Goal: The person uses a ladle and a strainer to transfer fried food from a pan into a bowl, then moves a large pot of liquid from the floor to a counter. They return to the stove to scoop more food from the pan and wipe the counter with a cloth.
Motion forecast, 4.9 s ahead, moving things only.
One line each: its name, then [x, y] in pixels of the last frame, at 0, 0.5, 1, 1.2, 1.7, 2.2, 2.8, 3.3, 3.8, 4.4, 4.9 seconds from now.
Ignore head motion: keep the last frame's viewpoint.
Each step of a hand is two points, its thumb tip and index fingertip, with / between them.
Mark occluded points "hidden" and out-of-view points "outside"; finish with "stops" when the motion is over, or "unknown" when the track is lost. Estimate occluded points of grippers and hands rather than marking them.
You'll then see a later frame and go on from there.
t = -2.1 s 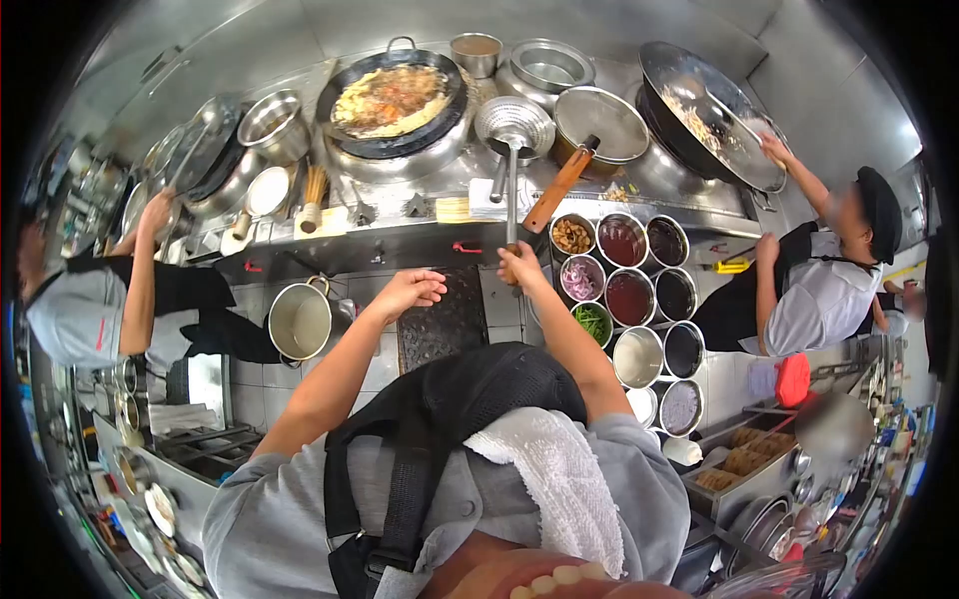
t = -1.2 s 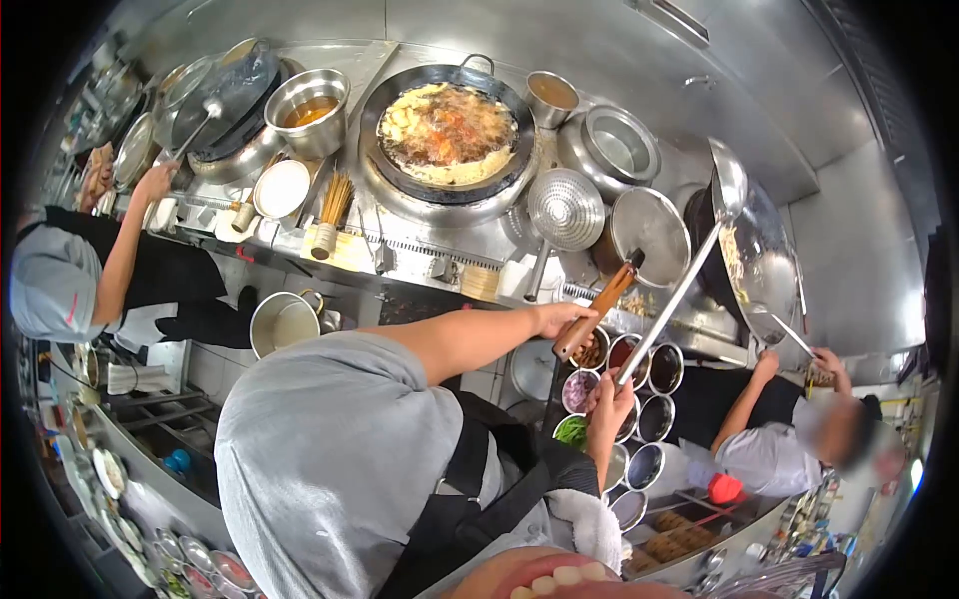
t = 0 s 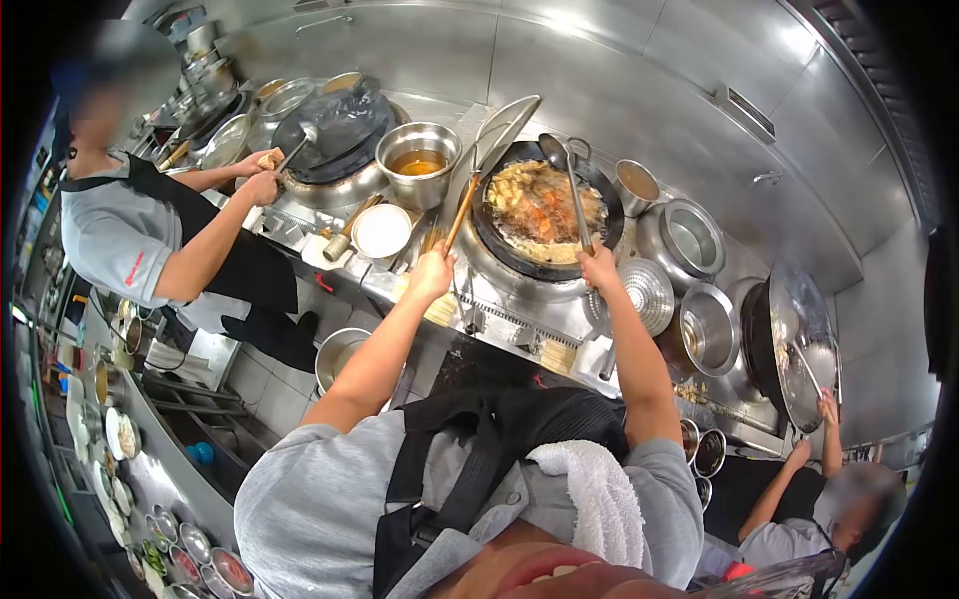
long steel ladle: [574, 192] [572, 205] [574, 212] [581, 234] [631, 243] [658, 322] [623, 241] [570, 221] [543, 204] [565, 264] [541, 248]
mesh strainer with wooden handle: [479, 168] [488, 187] [496, 200] [493, 202] [526, 190] [624, 270] [517, 167] [486, 195] [482, 194] [459, 171] [453, 174]
golden fried food pieces: [512, 190] [512, 190] [526, 206] [522, 199] [566, 193] [639, 289] [639, 306] stops
left hand: [453, 255]/[444, 244] [478, 278]/[467, 271] [498, 280]/[497, 282] [489, 286]/[490, 283] [484, 287]/[488, 282] [549, 326]/[553, 308] [480, 270]/[477, 263] [469, 295]/[466, 290] [456, 278]/[458, 275] [428, 269]/[423, 269] [434, 277]/[428, 278]
right hand: [577, 252]/[582, 255] [580, 263]/[584, 266] [588, 299]/[592, 301] [602, 325]/[605, 327] [605, 337]/[606, 325] [615, 372]/[616, 375] [620, 334]/[618, 331] [582, 297]/[580, 297] [554, 303]/[557, 289] [592, 367]/[590, 360] [592, 309]/[565, 300]

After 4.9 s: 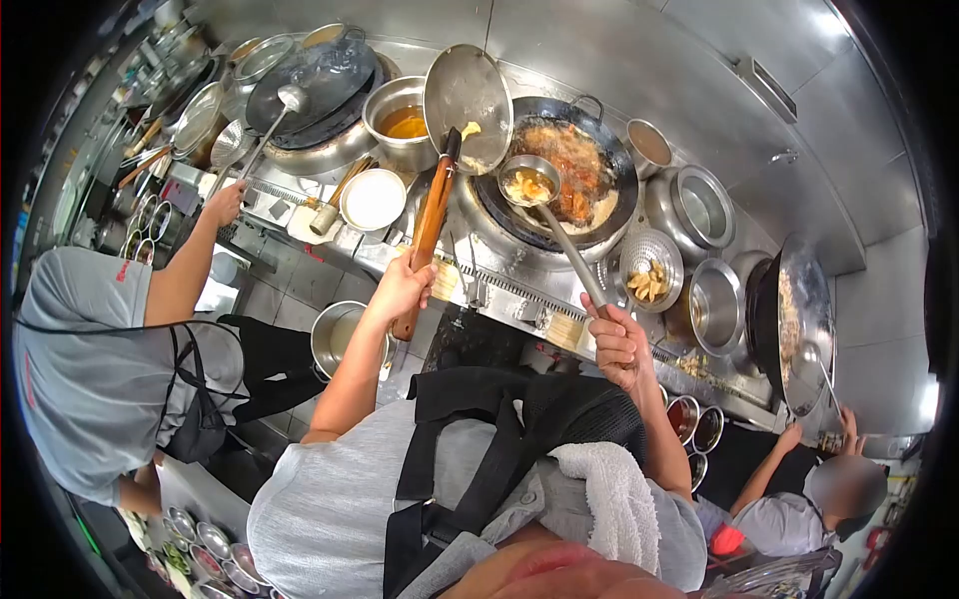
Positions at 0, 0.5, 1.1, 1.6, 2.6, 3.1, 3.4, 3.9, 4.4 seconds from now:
long steel ladle: [560, 237] [633, 192] [684, 310] [676, 244] [574, 197] [576, 205] [591, 202] [611, 173] [613, 174]
mesh strainer with wooden handle: [454, 141] [521, 174] [656, 249] [577, 132] [472, 108] [499, 136] [504, 135] [539, 168] [548, 183]
left hand: [437, 266]/[431, 265] [480, 295]/[484, 279] [571, 322]/[576, 297] [523, 268]/[512, 254] [435, 237]/[428, 220] [476, 243]/[468, 238] [495, 231]/[491, 229] [510, 252]/[518, 246] [511, 279]/[520, 270]
right hand: [613, 308]/[586, 298] [624, 307]/[629, 283] [644, 390]/[649, 378] [657, 338]/[656, 327] [597, 248]/[581, 244] [582, 243]/[572, 244] [597, 251]/[584, 245] [602, 275]/[607, 255] [612, 300]/[617, 281]

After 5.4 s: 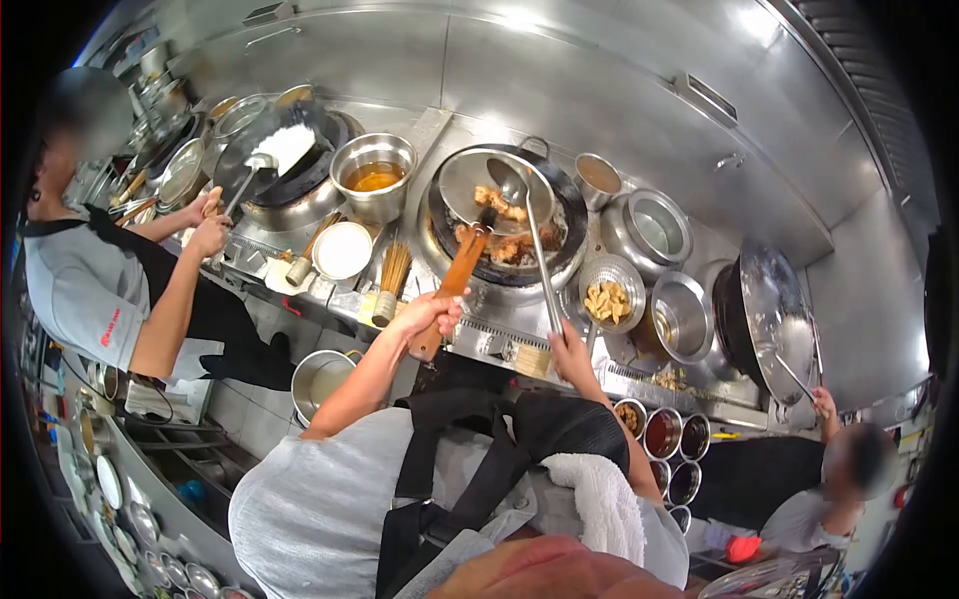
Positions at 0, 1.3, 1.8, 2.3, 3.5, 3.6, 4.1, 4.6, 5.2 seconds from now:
long steel ladle: [536, 240] [550, 282] [527, 233] [522, 222] [666, 210] [674, 233] [699, 360] [700, 325] [731, 285]
mesh strainer with wooden handle: [489, 214] [457, 213] [453, 217] [432, 202] [598, 127] [619, 142] [671, 327] [675, 335] [675, 335]
left hand: [459, 300]/[468, 292] [456, 322]/[448, 324] [451, 318]/[447, 319] [419, 310]/[418, 306] [529, 198]/[529, 183] [558, 240]/[550, 236] [629, 384]/[628, 385] [585, 357]/[581, 373] [580, 355]/[581, 354]
right hand: [551, 336]/[554, 316] [585, 370]/[579, 363] [550, 306]/[538, 302] [539, 308]/[534, 298] [680, 277]/[686, 260] [677, 319]/[684, 303] [651, 438]/[651, 438] [658, 416]/[659, 411] [708, 408]/[693, 392]

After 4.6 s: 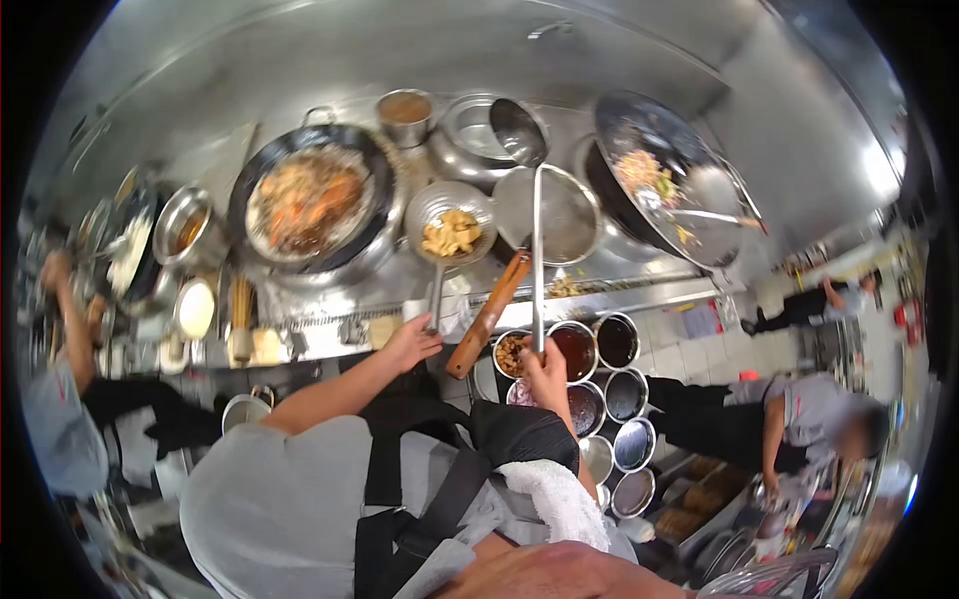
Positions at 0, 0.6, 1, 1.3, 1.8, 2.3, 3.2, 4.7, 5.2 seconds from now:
long steel ladle: [538, 225] [523, 165] [492, 217] [512, 239] [442, 284] [452, 237] [220, 491] outside [212, 542]
perforated steel skimmer: [451, 225] [434, 222] [434, 230] [430, 225] [430, 209] [444, 216] hidden hidden [443, 221]
golden fried food pieces: [451, 232] [432, 230] [426, 232] [420, 232] [412, 216] [420, 183] [201, 547] outside hidden
left hand: [425, 312]/[435, 327] [386, 323]/[393, 321] [381, 326]/[391, 320] [380, 323]/[385, 317] [396, 308]/[397, 302] [426, 279]/[421, 285] [310, 542]/[301, 537] outside [260, 593]/[254, 591]
right hand: [524, 352]/[526, 344] [552, 340]/[521, 325] [494, 368]/[496, 348] [505, 391]/[520, 364] [487, 371]/[463, 364] [501, 332]/[480, 323] [259, 473]/[260, 480] outside [276, 533]/[267, 527]

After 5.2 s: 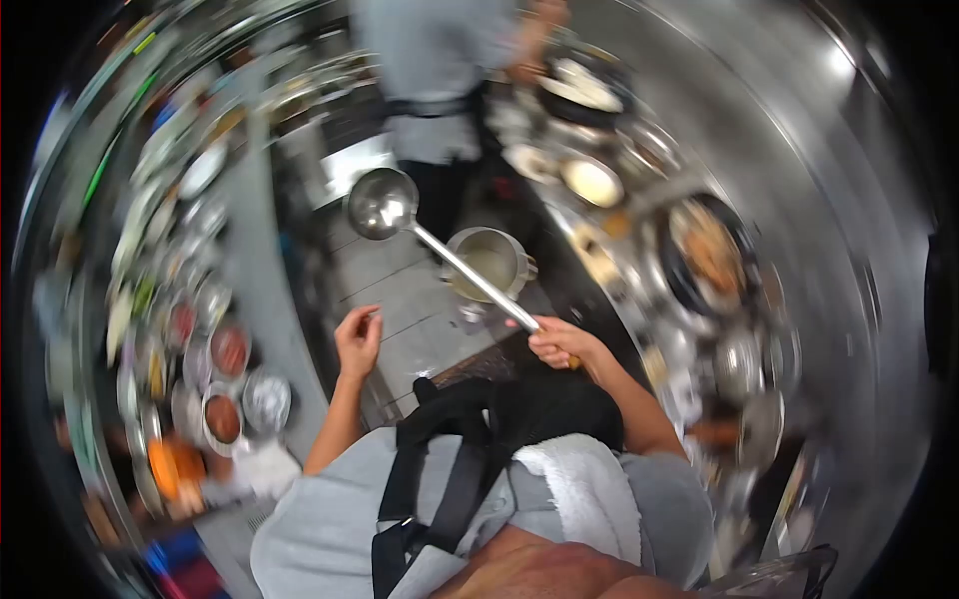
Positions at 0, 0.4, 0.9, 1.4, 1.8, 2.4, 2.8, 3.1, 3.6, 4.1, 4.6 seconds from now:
long steel ladle: [442, 252] [706, 325] [718, 380] stops
left hand: [378, 317]/[377, 309] [584, 337]/[588, 332] [642, 352]/[647, 350] [650, 317]/[651, 318] [712, 256]/[731, 279] [726, 211]/[713, 232] [710, 174]/[700, 198] [701, 163]/[704, 189] [727, 256]/[730, 315] [742, 305]/[720, 365] [701, 287]/[697, 319]
right hand: [532, 340]/[510, 323] [674, 427]/[676, 401] [660, 401]/[668, 400] [656, 403]/[666, 411] [736, 347]/[698, 328] [746, 363]/[708, 346] [732, 393]/[718, 387] [727, 415]/[716, 414] [595, 482]/[586, 481] [703, 325]/[698, 320] [730, 364]/[738, 363]

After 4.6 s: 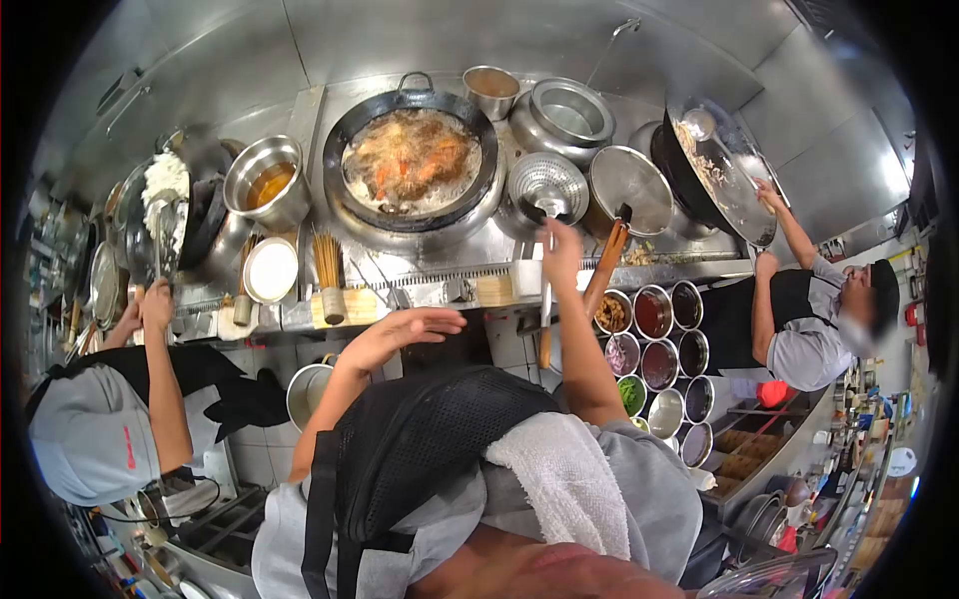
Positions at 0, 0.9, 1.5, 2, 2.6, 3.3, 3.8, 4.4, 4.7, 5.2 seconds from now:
long steel ladle: [547, 270] [547, 270] [551, 246] [545, 201] [441, 192] [442, 165] [437, 148] [425, 165] [448, 158] [471, 173]
mesh strainer with wooden handle: [625, 213] [546, 117] [397, 118] [320, 135] [306, 130] [300, 140] [295, 145] [289, 142] [300, 144] [316, 155]
left hand: [419, 332]/[460, 327] [399, 369]/[396, 378] [423, 280]/[423, 272] [365, 292]/[362, 285] [361, 296]/[356, 288] [359, 304]/[354, 295] [360, 307]/[355, 297] [358, 302]/[351, 289] [363, 306]/[356, 294] [369, 307]/[363, 298]
right hand: [542, 232]/[548, 219] [538, 243]/[533, 230] [541, 289]/[549, 275] [533, 290]/[535, 286] [505, 274]/[510, 272] [487, 241]/[488, 233] [471, 220]/[473, 218] [468, 231]/[470, 228] [487, 244]/[490, 240] [513, 260]/[513, 252]

